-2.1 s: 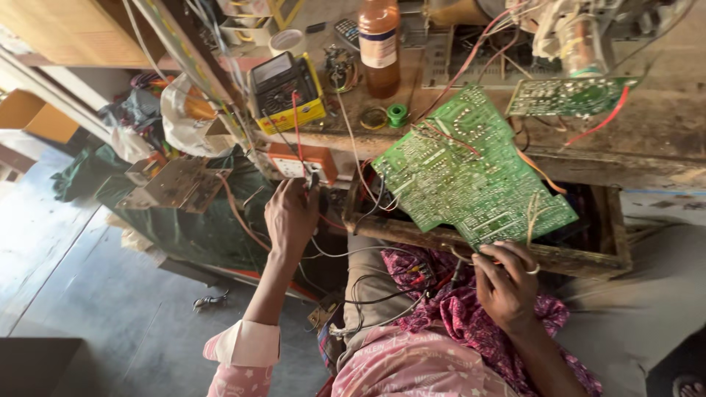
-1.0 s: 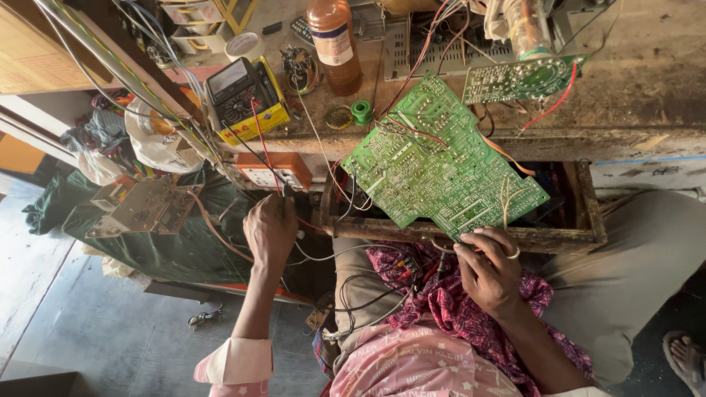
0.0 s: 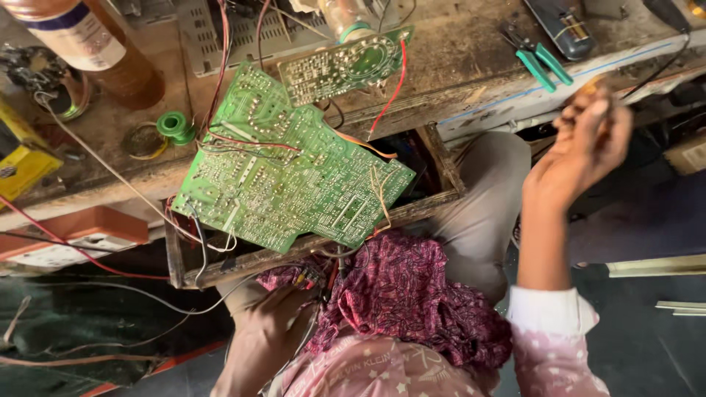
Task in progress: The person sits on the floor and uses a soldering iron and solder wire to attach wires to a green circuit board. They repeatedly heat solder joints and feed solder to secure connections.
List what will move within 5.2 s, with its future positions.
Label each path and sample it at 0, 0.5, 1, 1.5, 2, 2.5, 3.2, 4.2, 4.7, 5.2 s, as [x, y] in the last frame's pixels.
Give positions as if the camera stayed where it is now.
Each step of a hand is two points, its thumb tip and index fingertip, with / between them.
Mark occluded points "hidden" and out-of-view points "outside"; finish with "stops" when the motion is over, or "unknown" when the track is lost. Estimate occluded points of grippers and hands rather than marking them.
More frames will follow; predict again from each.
black-handled soldering iron: [665, 11] [589, 59] [517, 105] [448, 148] [443, 158] [436, 166] [442, 162] [440, 163] stops
bunch of thin red and grey wires: [221, 135] [221, 135] [221, 135] [215, 113] [217, 117] [215, 117] [205, 120] stops
left hand: [311, 309]/[311, 295] [284, 270]/[278, 256] [277, 198]/[259, 174] [289, 159]/[287, 135] [293, 159]/[289, 146] [289, 160]/[286, 145] [273, 150]/[269, 138] [283, 151]/[275, 140] stops

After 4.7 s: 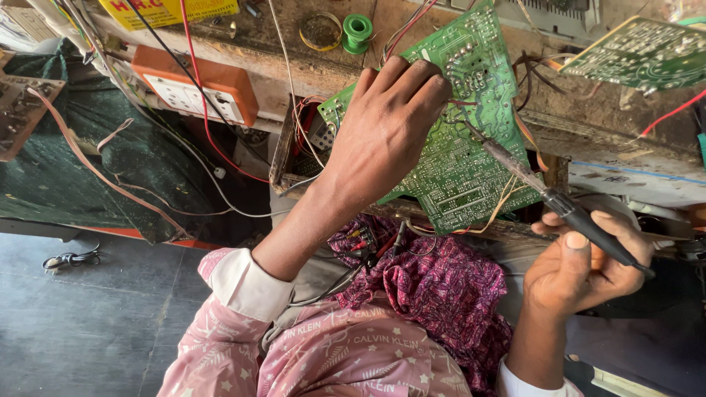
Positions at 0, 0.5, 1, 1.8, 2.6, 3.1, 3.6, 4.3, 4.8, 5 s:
black-handled soldering iron: [560, 203] [559, 203] [556, 204] [550, 195] [545, 197] [540, 199] [534, 205] [543, 200] [529, 204] [528, 203]
bunch of thin red and grey wires: [392, 47] [394, 45] [396, 43] [410, 35] [410, 35] [412, 38] [412, 36] [408, 39] stops
left hand: [438, 110]/[439, 94] [433, 110]/[437, 90] [435, 107]/[440, 86] [438, 106]/[441, 99] [443, 102]/[445, 94] [439, 106]/[446, 91] [436, 105]/[447, 84] [440, 108]/[440, 89] [430, 114]/[429, 104] [427, 115]/[429, 105]
right hand: [575, 230]/[601, 220] [573, 231]/[601, 222] [574, 234]/[605, 226] [566, 226]/[591, 217] [564, 228]/[582, 217] [553, 229]/[578, 222] [545, 236]/[574, 226] [554, 230]/[584, 224] [543, 233]/[568, 224] [540, 234]/[563, 223]

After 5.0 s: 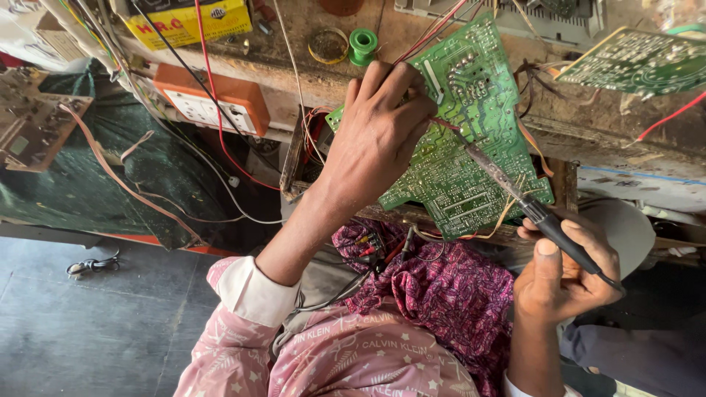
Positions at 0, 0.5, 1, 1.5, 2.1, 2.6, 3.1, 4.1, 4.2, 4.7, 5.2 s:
black-handled soldering iron: [534, 208] [528, 209] [557, 214] [552, 209] [552, 203] [556, 196] [555, 195] [564, 191] [563, 191] [561, 198] [554, 198]
bunch of thin red and grey wires: [406, 53] [410, 55] [374, 74] [362, 41] [356, 25] [350, 29] stops
left hand: [430, 124]/[431, 114] [407, 117]/[409, 107] [328, 98]/[329, 88] [290, 87]/[290, 76] [300, 96]/[299, 60] stops
right hand: [547, 239]/[570, 228] [539, 239]/[564, 227] [574, 247]/[603, 239] [573, 240]/[588, 229] [573, 233]/[583, 222] [582, 226]/[594, 210] [582, 225]/[595, 210] [590, 220]/[604, 205] [587, 221]/[603, 205] [587, 226]/[599, 212] [579, 228]/[592, 212]

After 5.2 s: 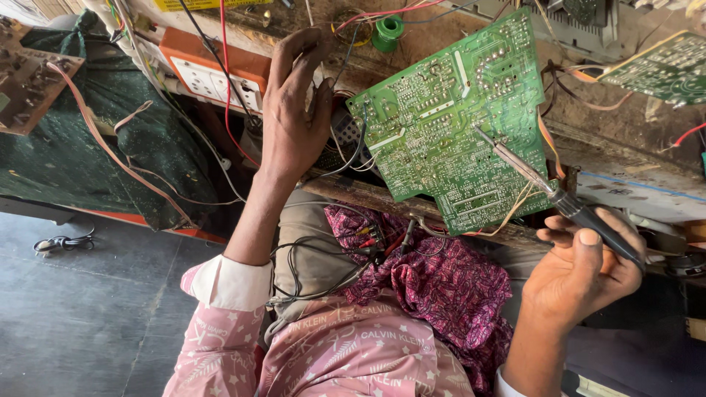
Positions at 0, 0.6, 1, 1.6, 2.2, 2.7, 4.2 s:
black-handled soldering iron: [565, 202] [555, 209] [567, 211] [566, 204] [577, 198] [603, 184] [610, 171]
bunch of thin red and grey wires: [384, 13] [384, 12] [385, 12] [386, 12] [385, 12] [389, 11] [359, 15]
right hand: [589, 231]/[600, 217] [571, 238]/[597, 227] [586, 241]/[604, 230] [585, 234]/[600, 221] [595, 230]/[612, 220] [630, 214]/[640, 203] [646, 201]/[656, 194]

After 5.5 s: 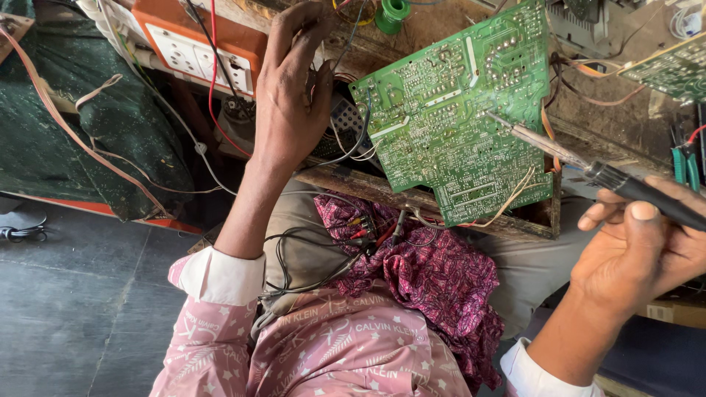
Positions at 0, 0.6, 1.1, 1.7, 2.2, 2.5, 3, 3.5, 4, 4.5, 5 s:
black-handled soldering iron: [606, 176] [595, 189] [587, 195] [544, 207] [482, 212] [477, 200] [477, 199] [474, 206] [473, 208] [468, 204] [464, 207]
bunch of thin red and grey wires: [351, 3] outside [389, 18] [416, 38] stops
dark grey cable: [366, 124] [366, 124] [366, 124] [366, 124] [340, 115] [345, 118] [344, 121] stops
left hand: [324, 64]/[329, 25] [324, 64]/[333, 19] [325, 91]/[336, 55] [355, 154]/[340, 137] [330, 155]/[338, 143] [352, 156]/[348, 143] [349, 160]/[349, 147] [350, 163]/[347, 150] [349, 171]/[343, 157] [348, 167]/[351, 155] [346, 168]/[350, 157]
right hand: [636, 207]/[642, 202] [626, 221]/[634, 215] [610, 229]/[623, 221] [567, 238]/[584, 224] [498, 240]/[511, 222] [493, 231]/[508, 210] [494, 227]/[505, 209] [495, 236]/[509, 217] [494, 237]/[504, 216] [488, 234]/[498, 212] [485, 237]/[493, 218]

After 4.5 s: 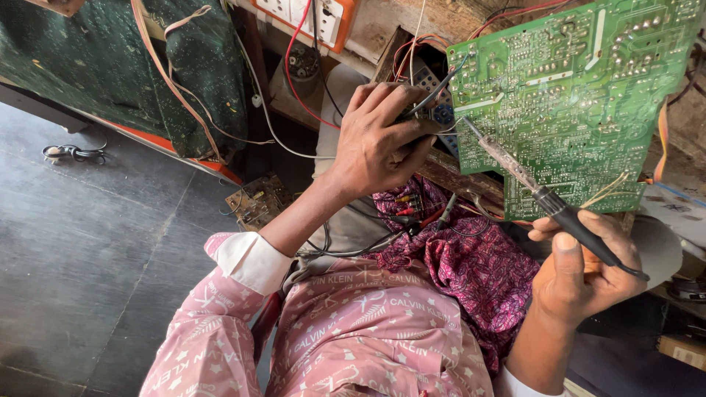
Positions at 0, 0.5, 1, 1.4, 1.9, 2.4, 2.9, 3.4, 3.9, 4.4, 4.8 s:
black-handled soldering iron: [550, 202] [546, 203] [547, 205] [562, 202] [562, 156] [556, 156] [553, 156] [554, 156] [554, 154] [550, 169] [542, 168]
dark grey cable: [431, 95] [430, 96] [431, 98] [424, 78] [435, 74] [431, 76] [429, 78] [426, 76] stops
left hand: [428, 140]/[436, 127] [426, 140]/[434, 130] [430, 146]/[424, 135] [442, 120]/[426, 114] [458, 79]/[441, 48] [454, 75]/[443, 62] [454, 76]/[446, 64] [446, 73]/[440, 63] [435, 77]/[436, 65] [439, 71]/[443, 51] [436, 66]/[433, 59]
right hand: [568, 236]/[583, 216] [564, 239]/[578, 220] [565, 238]/[581, 219] [579, 236]/[598, 216] [577, 195]/[598, 176] [566, 191]/[586, 172] [562, 193]/[578, 177] [566, 192]/[586, 175] [565, 191]/[582, 176] [562, 205]/[576, 186] [554, 201]/[566, 184]

